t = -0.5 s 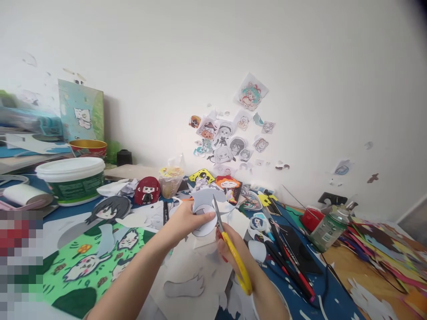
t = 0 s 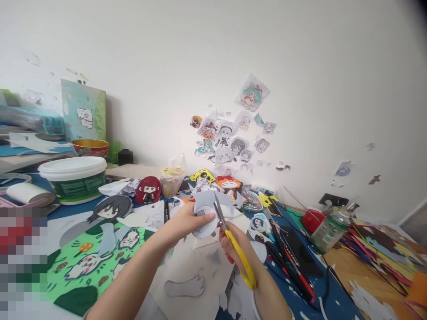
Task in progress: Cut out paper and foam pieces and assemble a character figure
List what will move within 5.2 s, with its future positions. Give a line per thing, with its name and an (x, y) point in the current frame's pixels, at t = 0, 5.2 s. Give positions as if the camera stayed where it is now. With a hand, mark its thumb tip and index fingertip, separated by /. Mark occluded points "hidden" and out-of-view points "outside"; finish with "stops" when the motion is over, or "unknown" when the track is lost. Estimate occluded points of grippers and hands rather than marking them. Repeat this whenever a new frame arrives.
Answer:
pale blue paper piece: (206, 211) (212, 204)
left hand: (218, 214)/(214, 213) (223, 207)/(216, 214)

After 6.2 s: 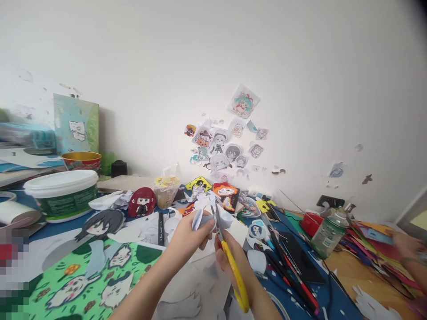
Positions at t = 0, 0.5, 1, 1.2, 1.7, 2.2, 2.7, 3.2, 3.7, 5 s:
scissors with yellow and red handles: (223, 243) (223, 244) (225, 242) (224, 240) (229, 236) (224, 242) (230, 238) (227, 240) stops
pale blue paper piece: (204, 213) (203, 219) (203, 218) (203, 218) (200, 227) (206, 230) (211, 225) (201, 225) (199, 228) (203, 224)
left hand: (217, 219)/(211, 226) (215, 224)/(210, 230) (216, 224)/(209, 227) (214, 216)/(208, 221) (205, 207)/(202, 217) (211, 213)/(208, 221) (209, 212)/(207, 215) (207, 213)/(204, 208) (209, 217)/(205, 215) (211, 213)/(208, 213)
right hand: (215, 249)/(209, 233) (217, 250)/(209, 235) (222, 243)/(213, 241) (225, 237)/(212, 243) (233, 233)/(215, 236) (222, 248)/(212, 247) (227, 242)/(217, 237) (221, 247)/(213, 236) (219, 252)/(210, 239) (222, 242)/(213, 241)

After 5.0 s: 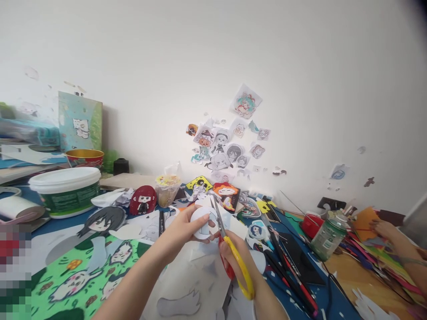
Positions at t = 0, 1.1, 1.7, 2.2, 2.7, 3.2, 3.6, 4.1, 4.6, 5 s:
pale blue paper piece: (204, 222) (200, 219) (200, 222) (201, 223) (203, 216) (208, 215) (214, 216) (213, 217) (215, 219) (217, 222)
left hand: (212, 212)/(209, 212) (210, 210)/(203, 215) (211, 214)/(205, 218) (211, 213)/(206, 217) (207, 209)/(202, 214) (209, 209)/(202, 216) (214, 213)/(207, 220) (213, 211)/(207, 219) (217, 216)/(210, 224) (218, 219)/(210, 227)
right hand: (222, 241)/(213, 240) (215, 251)/(209, 242) (214, 250)/(208, 239) (215, 248)/(211, 240) (213, 247)/(210, 239) (212, 250)/(207, 235) (214, 248)/(209, 235) (214, 246)/(210, 239) unknown

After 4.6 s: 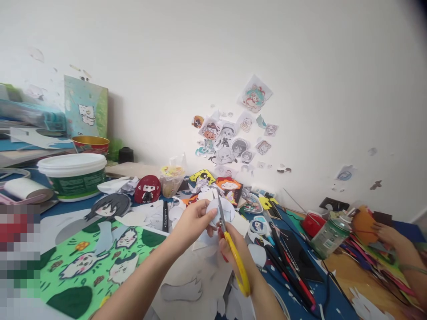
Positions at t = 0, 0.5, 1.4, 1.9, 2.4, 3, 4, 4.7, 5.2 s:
pale blue paper piece: (220, 212) (222, 215) (226, 213) (222, 209) (222, 209) (222, 208) (223, 210) (224, 207) (221, 203)
left hand: (222, 208)/(214, 216) (223, 211)/(214, 219) (219, 215)/(211, 225) (216, 208)/(208, 219) (214, 208)/(206, 219) (216, 210)/(206, 218) (218, 211)/(210, 223) (219, 209)/(212, 219) (222, 212)/(216, 222)

